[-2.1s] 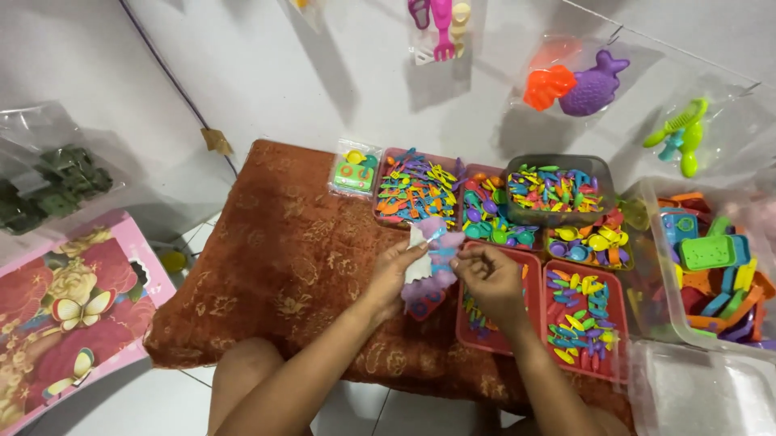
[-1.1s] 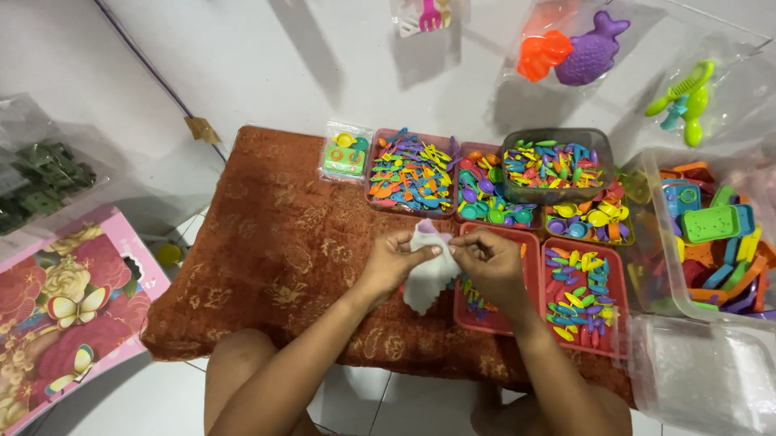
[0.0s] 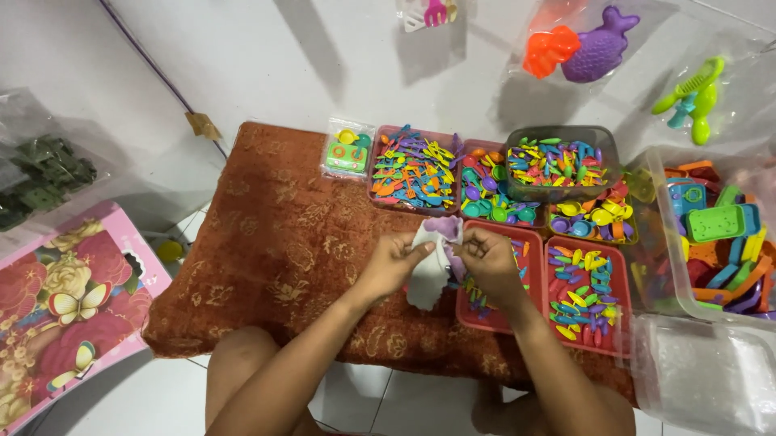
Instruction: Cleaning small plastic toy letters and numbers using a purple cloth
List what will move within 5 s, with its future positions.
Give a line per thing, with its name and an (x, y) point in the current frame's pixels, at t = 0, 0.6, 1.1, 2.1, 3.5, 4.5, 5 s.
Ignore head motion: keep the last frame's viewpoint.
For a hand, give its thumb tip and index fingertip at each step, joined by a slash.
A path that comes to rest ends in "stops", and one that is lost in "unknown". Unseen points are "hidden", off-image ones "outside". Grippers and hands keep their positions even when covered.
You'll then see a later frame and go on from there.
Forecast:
purple and white cloth: (433, 259) (428, 246) (430, 246) (429, 241) (431, 237) (426, 247) (427, 259)
left hand: (430, 249)/(434, 249) (429, 234)/(428, 228) (433, 248)/(427, 234) (428, 239)/(427, 233) (434, 248)/(428, 237) (421, 226)/(424, 231) (435, 243)/(424, 242)

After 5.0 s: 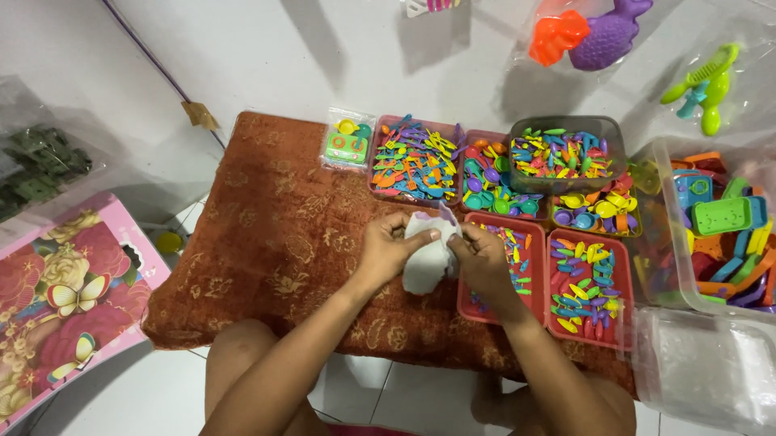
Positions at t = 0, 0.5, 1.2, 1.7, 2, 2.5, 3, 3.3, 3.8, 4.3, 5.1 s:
purple and white cloth: (428, 249) (429, 245) (421, 247) (388, 219) (409, 243) (468, 294) (449, 272) (431, 264) (440, 262) (451, 267) (453, 253)
blue toy utensils: hidden hidden (459, 242) (443, 275) (433, 295) (433, 295) hidden hidden hidden hidden hidden
pair of small purple toy pieces: hidden hidden hidden hidden hidden hidden (533, 226) (504, 238) (459, 254) (464, 249) (452, 261)
left hand: (437, 234)/(426, 232) (425, 216)/(439, 235) (396, 225)/(404, 220) (341, 209)/(362, 205) (353, 228)/(363, 256) (428, 304)/(442, 281) (423, 266)/(437, 252) (403, 258)/(417, 246) (420, 250)/(436, 237) (432, 244)/(452, 234) (435, 243)/(449, 233)
right hand: (455, 235)/(446, 230) (447, 241)/(446, 225) (463, 219)/(456, 222) (446, 245)/(443, 234) (562, 253)/(564, 244) (573, 245)/(577, 241) (530, 224)/(537, 215) (487, 239)/(489, 225) (460, 252)/(463, 241) (461, 255)/(469, 252) (460, 262)/(447, 259)

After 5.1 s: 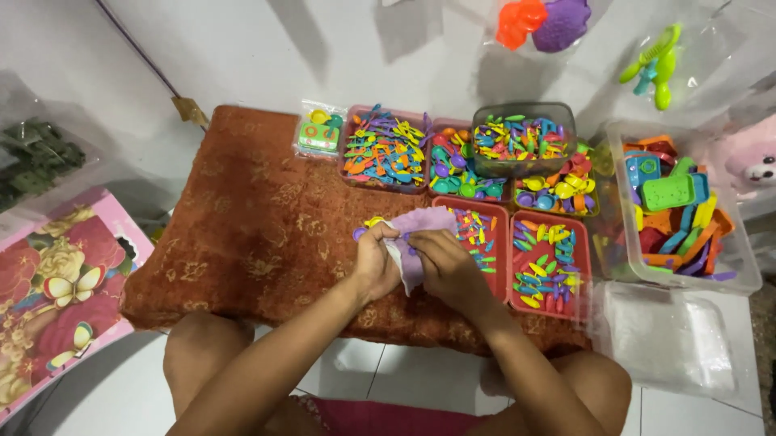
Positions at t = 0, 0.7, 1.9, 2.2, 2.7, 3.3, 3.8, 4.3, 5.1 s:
purple and white cloth: (416, 240) (418, 246) (409, 245) (409, 249) (419, 241) (419, 236) (413, 236) (381, 233) (394, 223)
left hand: (399, 230)/(412, 221) (401, 237)/(418, 229) (401, 234)/(421, 229) (401, 232)/(418, 227) (395, 237)/(412, 235) (398, 231)/(420, 234) (394, 233)/(418, 233) (339, 186)/(387, 190) (374, 186)/(402, 194)
right hand: (418, 247)/(406, 244) (417, 244)/(415, 244) (417, 246)/(415, 252) (424, 248)/(421, 250) (410, 259)/(409, 263) (412, 252)/(408, 251) (409, 251)/(404, 253) (395, 224)/(391, 225) (400, 219)/(393, 220)

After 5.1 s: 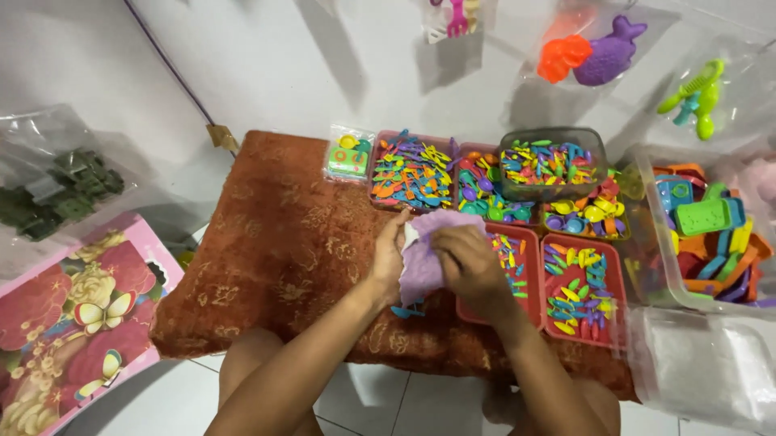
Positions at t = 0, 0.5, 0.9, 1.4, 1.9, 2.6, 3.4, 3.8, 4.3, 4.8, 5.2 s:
pair of small purple toy pieces: hidden (433, 240) (421, 240) (419, 238) (417, 236) (421, 235) hidden hidden hidden hidden (419, 252)
left hand: (407, 213)/(434, 220) (421, 223)/(435, 229) (414, 218)/(433, 225) (423, 218)/(426, 224) (416, 212)/(432, 218) (411, 224)/(426, 220) (420, 218)/(435, 228) (419, 220)/(428, 233) (419, 221)/(430, 234) (426, 225)/(436, 238) (417, 221)/(429, 233)
right hand: (438, 247)/(431, 248) (461, 234)/(459, 225) (459, 242)/(463, 232) (444, 255)/(427, 240) (443, 262)/(426, 251) (444, 249)/(434, 248) (439, 245)/(432, 246) (430, 261)/(427, 259) (441, 251)/(434, 247) stops

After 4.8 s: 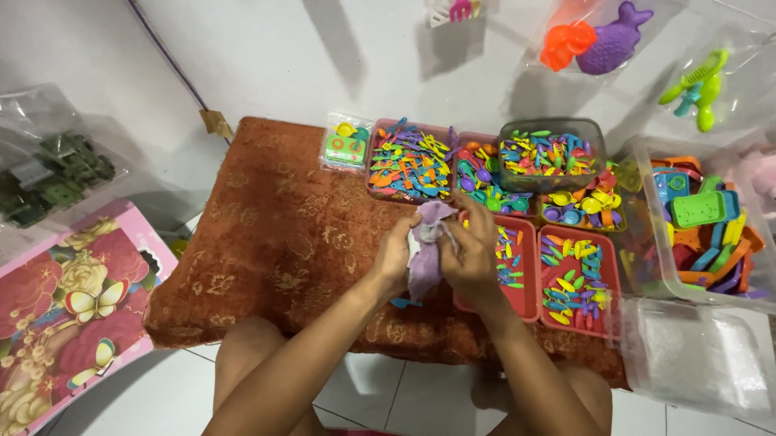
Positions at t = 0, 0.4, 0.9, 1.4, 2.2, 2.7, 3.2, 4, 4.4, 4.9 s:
purple and white cloth: (427, 246) (428, 247) (424, 249) (422, 242) (426, 244) (429, 239) (419, 238) (389, 215) (406, 225) (432, 256)
pair of small purple toy pieces: hidden (422, 238) hidden hidden (419, 233) (423, 241) (460, 225) (387, 279) hidden hidden
pair of small yellow toy pieces: hidden hidden hidden hidden hidden hidden hidden hidden (488, 238) (447, 237)
left hand: (427, 211)/(437, 225) (419, 207)/(430, 220) (419, 213)/(428, 224) (413, 211)/(421, 223) (402, 212)/(416, 219) (419, 219)/(432, 231) (404, 206)/(412, 216) (362, 188)/(377, 188) (383, 195)/(394, 198) (422, 222)/(430, 231)
right hand: (440, 229)/(437, 232) (445, 232)/(436, 233) (436, 258)/(427, 244) (423, 248)/(427, 247) (461, 232)/(462, 226) (432, 247)/(423, 242) (458, 232)/(460, 230) (480, 264)/(473, 252) (485, 244)/(479, 235) (446, 237)/(446, 228)

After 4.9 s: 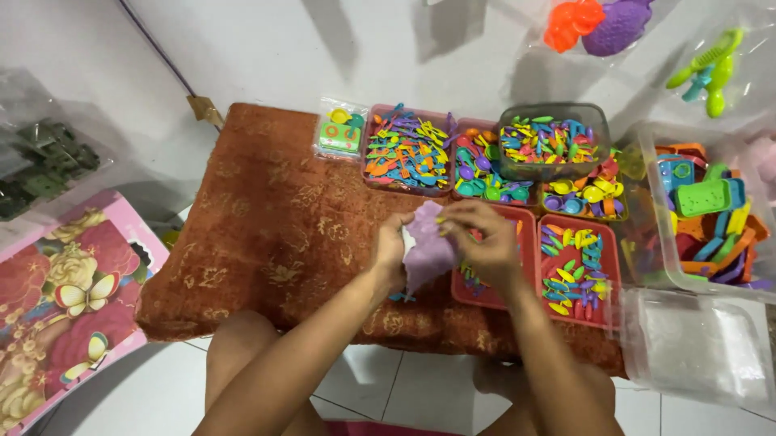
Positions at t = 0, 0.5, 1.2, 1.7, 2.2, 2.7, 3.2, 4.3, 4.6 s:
purple and white cloth: (427, 246) (422, 246) (423, 239) (424, 239) (425, 238) (423, 235) (425, 239) (420, 233) (418, 232)
pair of small yellow toy pieces: (441, 226) (426, 232) (428, 238) (435, 224) (436, 220) (426, 229) (434, 220) (422, 227) (417, 230)
right hand: (441, 227)/(440, 217) (433, 237)/(424, 235) (434, 242)/(427, 240) (446, 231)/(439, 229) (445, 226)/(439, 228) (435, 239)/(428, 238) (442, 229)/(436, 232) (431, 231)/(424, 232) (425, 234)/(420, 235)

